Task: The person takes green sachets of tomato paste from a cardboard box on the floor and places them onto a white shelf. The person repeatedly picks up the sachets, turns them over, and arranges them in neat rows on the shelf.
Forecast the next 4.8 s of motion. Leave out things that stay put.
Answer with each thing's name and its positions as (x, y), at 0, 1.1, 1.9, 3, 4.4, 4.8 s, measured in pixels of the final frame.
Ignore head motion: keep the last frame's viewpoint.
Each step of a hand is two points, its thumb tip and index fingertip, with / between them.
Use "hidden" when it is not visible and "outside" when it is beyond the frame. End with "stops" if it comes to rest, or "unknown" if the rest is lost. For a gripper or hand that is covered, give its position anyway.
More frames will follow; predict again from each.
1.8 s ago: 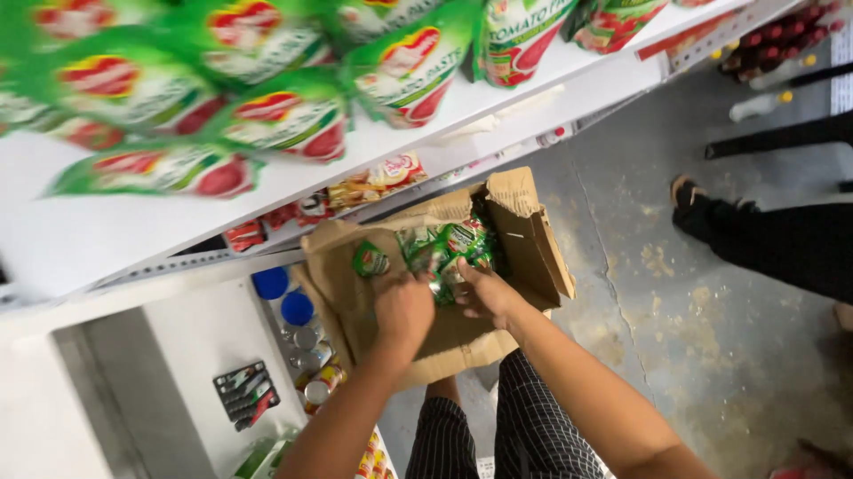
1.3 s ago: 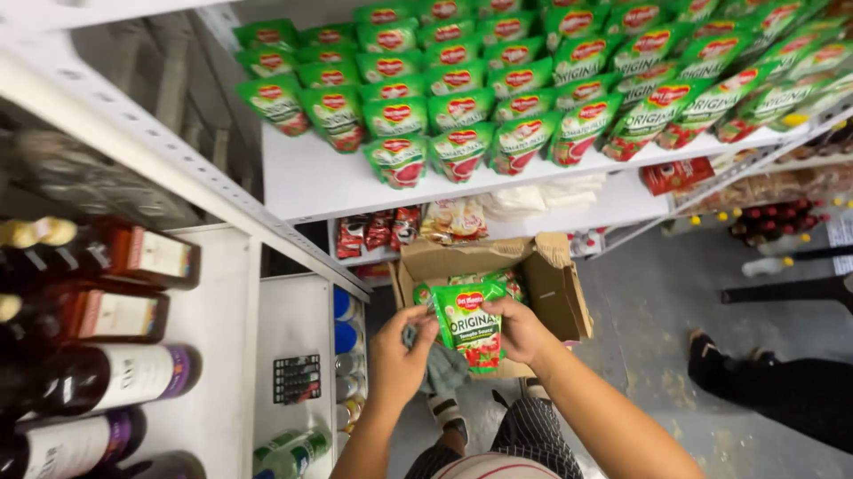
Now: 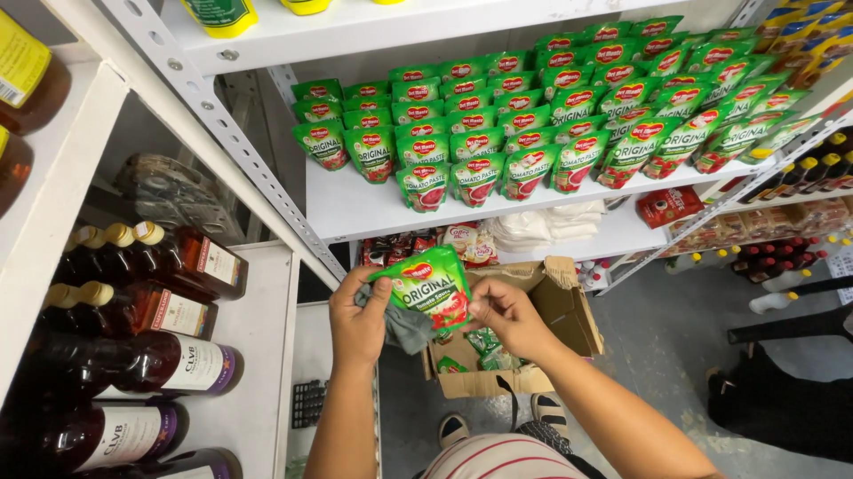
green Del Monte Original sachet: (429, 291) (437, 255) (465, 271) (456, 276) (454, 260) (462, 257)
grey wiping cloth: (401, 323) (472, 243) (453, 275) (424, 273) (426, 317) (409, 321)
left hand: (391, 279)/(389, 279) (495, 312)/(475, 257) (464, 321)/(459, 290) (415, 301)/(400, 269) (447, 305)/(422, 290) (433, 314)/(406, 293)
right hand: (469, 311)/(470, 312) (494, 255)/(452, 242) (503, 236)/(465, 217) (507, 237)/(456, 213) (498, 233)/(466, 204) (517, 230)/(487, 190)

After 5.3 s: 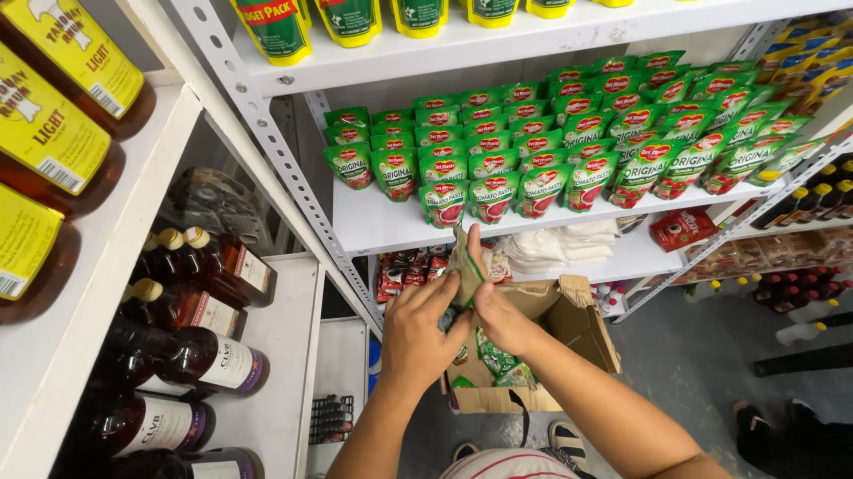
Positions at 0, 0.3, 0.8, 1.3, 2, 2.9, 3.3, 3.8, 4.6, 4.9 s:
green Del Monte Original sachet: (467, 270) (447, 287) (432, 283) (399, 241) (370, 211) (352, 184) (349, 175) (350, 179) (371, 197) (371, 197)
left hand: (467, 316)/(454, 272) (428, 297)/(432, 288) (405, 280)/(409, 282) (377, 236)/(377, 242) (366, 219)/(342, 212) (365, 207)/(325, 196) (359, 196)/(326, 186) (361, 203)/(330, 194) (491, 338)/(493, 334) (480, 348)/(473, 338)
right hand: (494, 277)/(481, 225) (470, 254)/(458, 243) (460, 260)/(454, 267) (413, 252)/(412, 239) (386, 217)/(385, 218) (376, 208)/(374, 199) (374, 201)/(366, 196) (376, 212)/(369, 204) (532, 333)/(537, 332) (533, 333)/(536, 333)

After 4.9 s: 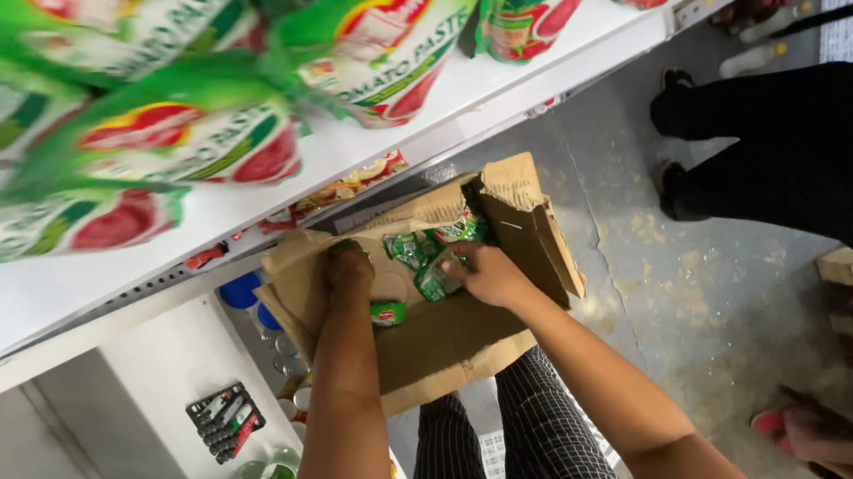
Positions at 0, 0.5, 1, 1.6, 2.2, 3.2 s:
green Del Monte Original sachet: (343, 250) (367, 299) (425, 416) outside outside (216, 441)
grey wiping cloth: hidden hidden (402, 463) outside outside outside
left hand: (375, 259)/(362, 243) (383, 271)/(375, 274) (406, 436)/(403, 409) outside outside outside
right hand: (445, 266)/(449, 252) (443, 291)/(442, 267) (444, 475)/(379, 380) outside/(329, 467) (326, 468)/(245, 409) (309, 439)/(245, 390)

